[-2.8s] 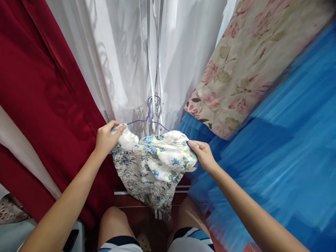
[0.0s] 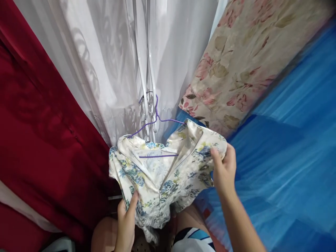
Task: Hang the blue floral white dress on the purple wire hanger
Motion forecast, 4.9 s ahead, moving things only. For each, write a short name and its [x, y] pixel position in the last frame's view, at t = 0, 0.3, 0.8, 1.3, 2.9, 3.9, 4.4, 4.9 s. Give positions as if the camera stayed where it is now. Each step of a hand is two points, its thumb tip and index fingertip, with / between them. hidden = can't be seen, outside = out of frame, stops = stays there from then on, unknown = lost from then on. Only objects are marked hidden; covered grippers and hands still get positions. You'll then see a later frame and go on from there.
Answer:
blue floral white dress: [164, 178] [156, 184] [161, 183] [166, 165] [171, 169] [187, 219] [188, 212] [179, 217]
left hand: [135, 192]/[134, 189] [132, 195]/[130, 191] [128, 208]/[117, 204] [166, 198]/[169, 206] [126, 163]/[127, 162] [165, 203]/[168, 201] [166, 237]/[168, 217] [165, 234]/[166, 224]
right hand: [215, 151]/[219, 146] [165, 197]/[163, 205] [173, 192]/[173, 201] [174, 177]/[173, 184] [169, 174]/[172, 176] [178, 184]/[174, 179] [174, 167]/[172, 162] [167, 184]/[165, 184]

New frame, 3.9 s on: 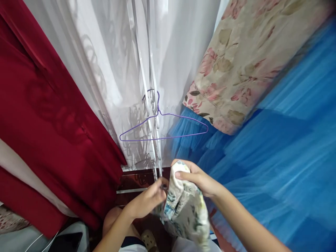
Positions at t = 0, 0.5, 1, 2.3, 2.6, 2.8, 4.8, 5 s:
blue floral white dress: [185, 206] [186, 200] [180, 207] [162, 161] [168, 167] [170, 171] hidden hidden
left hand: [166, 192]/[169, 191] [166, 221]/[169, 206] [168, 222]/[169, 214] [130, 135]/[130, 137] [119, 137]/[120, 132] [116, 136]/[118, 134] unknown
right hand: [177, 175]/[174, 171] [172, 158]/[172, 155] [167, 174]/[165, 175] [195, 131]/[196, 127] [204, 137]/[201, 143] [200, 135]/[192, 144] unknown

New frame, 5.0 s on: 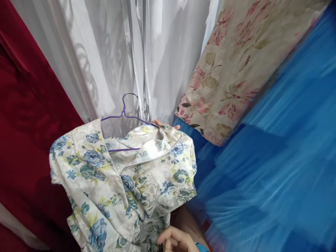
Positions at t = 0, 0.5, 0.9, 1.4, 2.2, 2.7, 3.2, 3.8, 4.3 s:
blue floral white dress: hidden hidden [134, 194] [141, 176] [139, 194] [143, 177] [162, 190] [198, 225] [195, 183]

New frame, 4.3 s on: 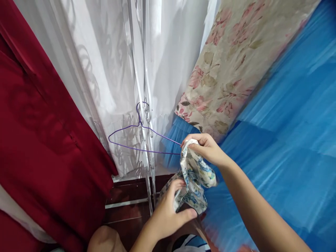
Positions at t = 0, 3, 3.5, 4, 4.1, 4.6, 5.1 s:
blue floral white dress: [193, 175] [112, 203] [145, 181] [150, 184] [151, 190] [147, 185] [150, 185]
purple wire hanger: [142, 137] [134, 152] [156, 125] [152, 133] [152, 138] [154, 135] [154, 135]
right hand: [186, 145]/[184, 149] [185, 168]/[173, 163] [207, 144]/[199, 142] [204, 145]/[196, 145] [206, 148]/[197, 148] [159, 194]/[159, 206] [158, 193]/[159, 203]

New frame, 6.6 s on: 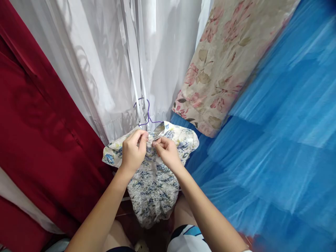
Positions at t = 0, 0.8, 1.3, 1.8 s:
blue floral white dress: [152, 172] [163, 169] [173, 182] [156, 202]
left hand: [146, 133]/[148, 136] [134, 163]/[135, 165] [173, 171]/[174, 167] unknown
right hand: [154, 144]/[156, 148] [182, 165]/[180, 170] [163, 187]/[159, 181] [166, 187]/[178, 186]

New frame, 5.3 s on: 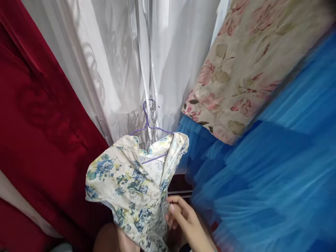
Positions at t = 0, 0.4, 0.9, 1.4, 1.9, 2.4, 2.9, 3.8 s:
blue floral white dress: [138, 189] [140, 187] [143, 182] [148, 175] [148, 184] [145, 182] [156, 170] [196, 220]
left hand: [135, 203]/[136, 197] [138, 209]/[127, 203] [156, 207]/[151, 199] [160, 206]/[162, 205] [144, 176]/[143, 164] [138, 144]/[138, 144] [101, 160]/[99, 164] [175, 227]/[174, 213]
right hand: [169, 206]/[165, 205] [160, 193]/[164, 207] [157, 201]/[159, 213] [151, 161]/[153, 170] [152, 151]/[153, 158] [147, 157]/[151, 162] [154, 185]/[158, 190] [194, 182]/[197, 188]

